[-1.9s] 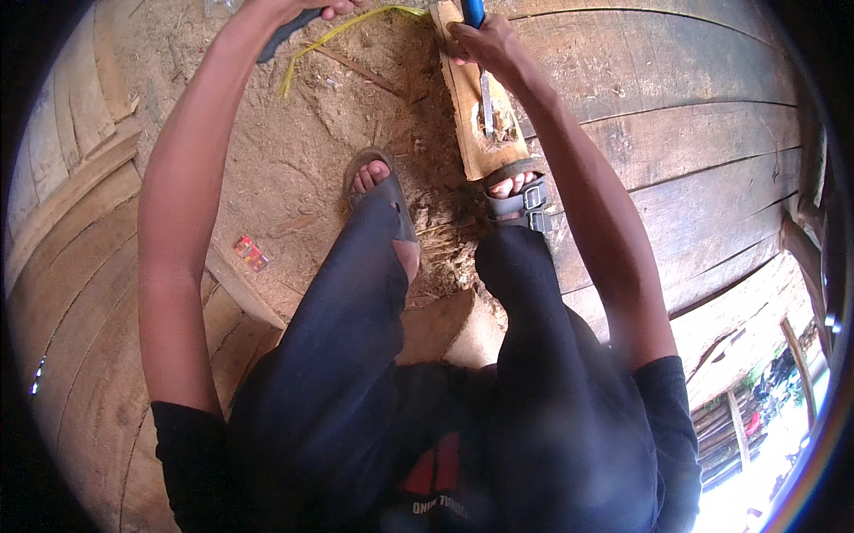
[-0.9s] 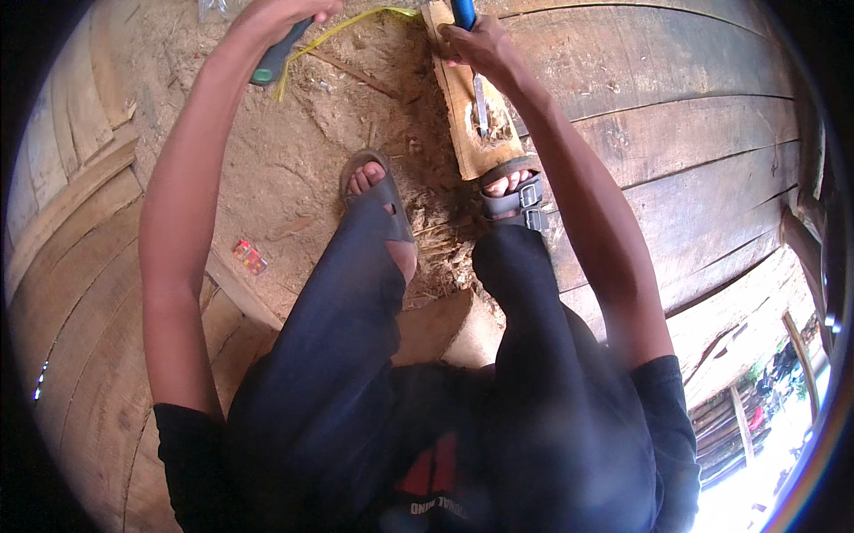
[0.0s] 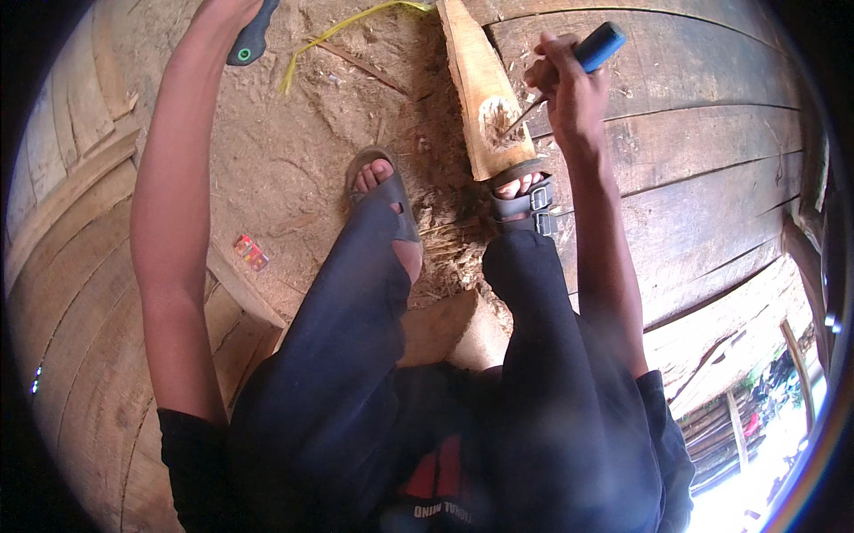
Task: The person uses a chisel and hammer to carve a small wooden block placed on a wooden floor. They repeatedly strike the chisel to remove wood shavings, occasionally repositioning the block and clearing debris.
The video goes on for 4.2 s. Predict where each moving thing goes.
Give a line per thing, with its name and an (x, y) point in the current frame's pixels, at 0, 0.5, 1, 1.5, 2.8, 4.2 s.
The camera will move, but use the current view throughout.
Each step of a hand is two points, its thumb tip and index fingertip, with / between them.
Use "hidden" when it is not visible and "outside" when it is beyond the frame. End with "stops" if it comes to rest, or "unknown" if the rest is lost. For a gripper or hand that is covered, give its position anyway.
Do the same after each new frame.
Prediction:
blue-handled chisel: (558, 84) (496, 46) (496, 42) (496, 46) (508, 51) (507, 49)
green-handled claw hammer: (262, 16) (261, 16) (287, 42) hidden (285, 29) (269, 44)
right hand: (545, 35)/(539, 50) (469, 13)/(468, 21) (462, 5)/(468, 18) (458, 5)/(466, 19) (478, 12)/(478, 25) (474, 6)/(477, 17)

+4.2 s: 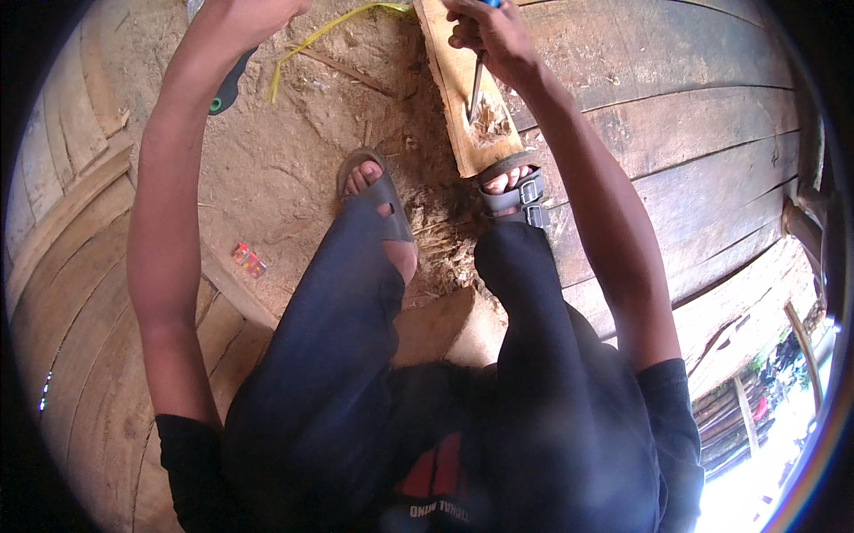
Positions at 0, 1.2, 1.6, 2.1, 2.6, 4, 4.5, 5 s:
blue-handled chisel: (483, 43) (451, 51) (458, 55) (518, 59) (484, 55) (432, 83) (431, 87) (422, 109)
green-handled claw hammer: (240, 60) (230, 34) (245, 54) (248, 52) (226, 105) (254, 109) (270, 126) (311, 128)
left hand: outside outside outside outside outside (270, 152)/(265, 112) (265, 166)/(257, 126) (295, 166)/(285, 131)
right hand: (446, 2)/(450, 13) (412, 22)/(425, 35) (420, 25)/(428, 37) (502, 21)/(503, 30) (438, 37)/(442, 42) (386, 99)/(406, 97) (386, 104)/(402, 101) (384, 132)/(398, 122)

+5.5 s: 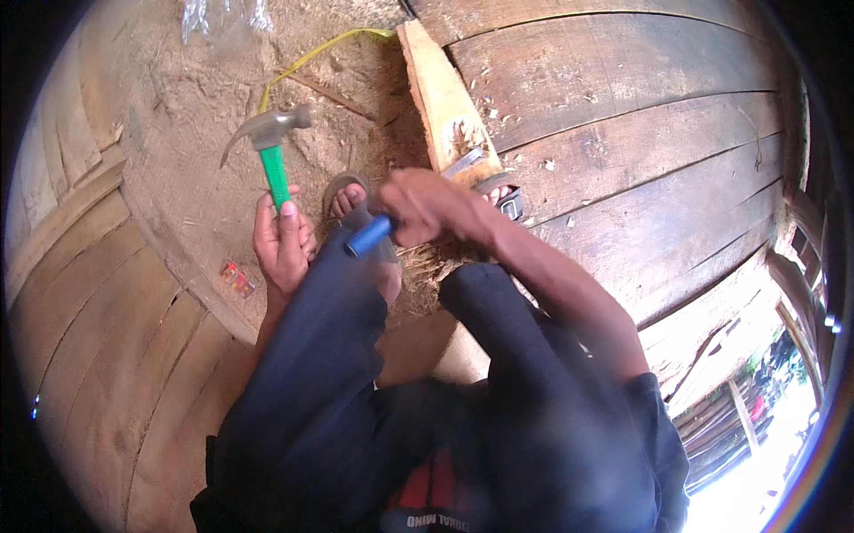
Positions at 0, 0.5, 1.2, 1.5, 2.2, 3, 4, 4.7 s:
blue-handled chisel: (412, 205) (510, 131) (516, 137) (521, 137) (424, 204) (366, 203) (399, 183) (414, 179)
green-handled claw hammer: (276, 179) (341, 194) (351, 196) (346, 195) (331, 190) stops
tapered wooden block with carved hollow: (447, 113) (447, 113) (447, 113) (447, 113) (447, 113) (427, 112) (428, 94) (429, 89)
left hand: (283, 206)/(292, 190) (344, 207)/(345, 202) (350, 211)/(352, 205) (352, 211)/(349, 202) (415, 238)/(414, 200) (344, 238)/(348, 201) (381, 208)/(384, 180) (405, 201)/(410, 181)
right hand: (397, 228)/(383, 213) (491, 134)/(480, 117) (508, 145)/(515, 132) (508, 145)/(511, 128) (436, 204)/(438, 187) (468, 158)/(479, 144) (481, 135)/(477, 122) (487, 129)/(482, 118)

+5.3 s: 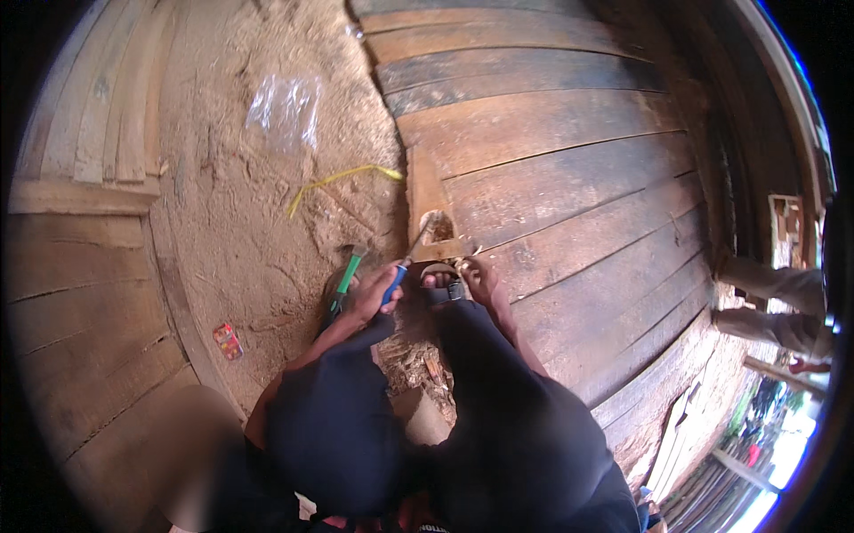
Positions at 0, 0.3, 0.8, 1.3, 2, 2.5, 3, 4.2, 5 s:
blue-handled chisel: (407, 261) (381, 251) (346, 157) (500, 135) (433, 148) (417, 155) (479, 88) (558, 154) (492, 179)
left hand: (391, 273)/(403, 267) (379, 269)/(376, 251) (355, 169)/(356, 150) (488, 132)/(472, 126) (424, 144)/(412, 145) (416, 159)/(402, 158) (470, 120)/(456, 115) (533, 158)/(521, 149) (491, 191)/(477, 185)
right hand: (462, 269)/(464, 261) (506, 391)/(509, 381) (463, 472)/(477, 471) (461, 476)/(478, 475) (454, 474)/(467, 472) (459, 481)/(474, 479) (643, 418)/(668, 417) (487, 161)/(494, 139) (569, 177)/(572, 170)

